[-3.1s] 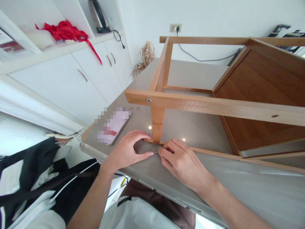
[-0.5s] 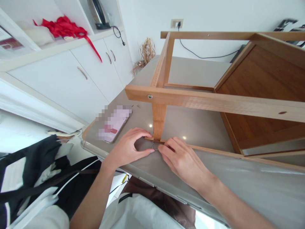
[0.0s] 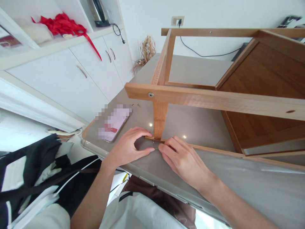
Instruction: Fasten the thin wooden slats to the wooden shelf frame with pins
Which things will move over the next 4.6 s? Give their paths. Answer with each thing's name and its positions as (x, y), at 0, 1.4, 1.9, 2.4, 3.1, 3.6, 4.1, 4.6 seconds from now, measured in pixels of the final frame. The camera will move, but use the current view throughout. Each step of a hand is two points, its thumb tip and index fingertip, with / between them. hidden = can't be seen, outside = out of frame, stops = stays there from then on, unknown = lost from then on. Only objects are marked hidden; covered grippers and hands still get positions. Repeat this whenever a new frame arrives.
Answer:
right hand: (164, 151)/(160, 151) (164, 153)/(163, 156) (163, 151)/(161, 153) (163, 151)/(161, 152) (165, 151)/(165, 155) (164, 153)/(164, 156) (164, 151)/(163, 154) (163, 151)/(161, 150)

